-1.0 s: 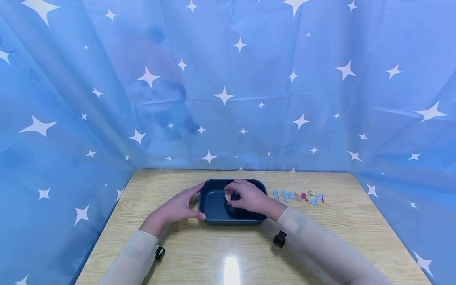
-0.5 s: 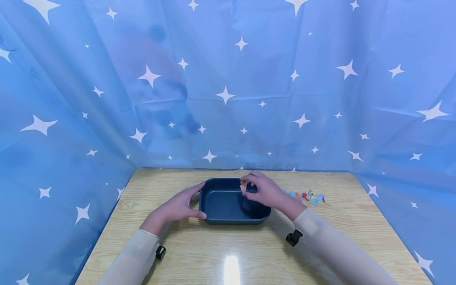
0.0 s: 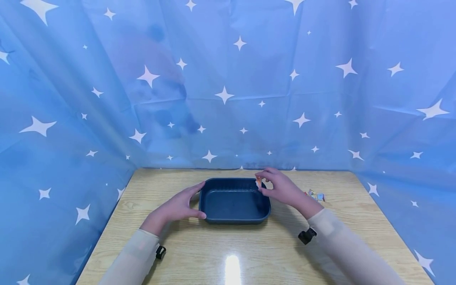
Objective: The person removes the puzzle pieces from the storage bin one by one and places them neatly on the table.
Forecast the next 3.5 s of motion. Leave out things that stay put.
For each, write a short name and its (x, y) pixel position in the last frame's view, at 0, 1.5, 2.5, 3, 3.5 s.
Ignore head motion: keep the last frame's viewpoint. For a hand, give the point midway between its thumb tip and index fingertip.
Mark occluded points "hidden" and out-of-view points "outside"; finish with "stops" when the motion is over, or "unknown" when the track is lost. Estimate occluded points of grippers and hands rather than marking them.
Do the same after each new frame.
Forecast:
orange and white puzzle piece: (259, 183) (297, 182) (322, 190) (328, 195) (329, 198)
right hand: (263, 183) (301, 183) (325, 189) (333, 195) (334, 198)

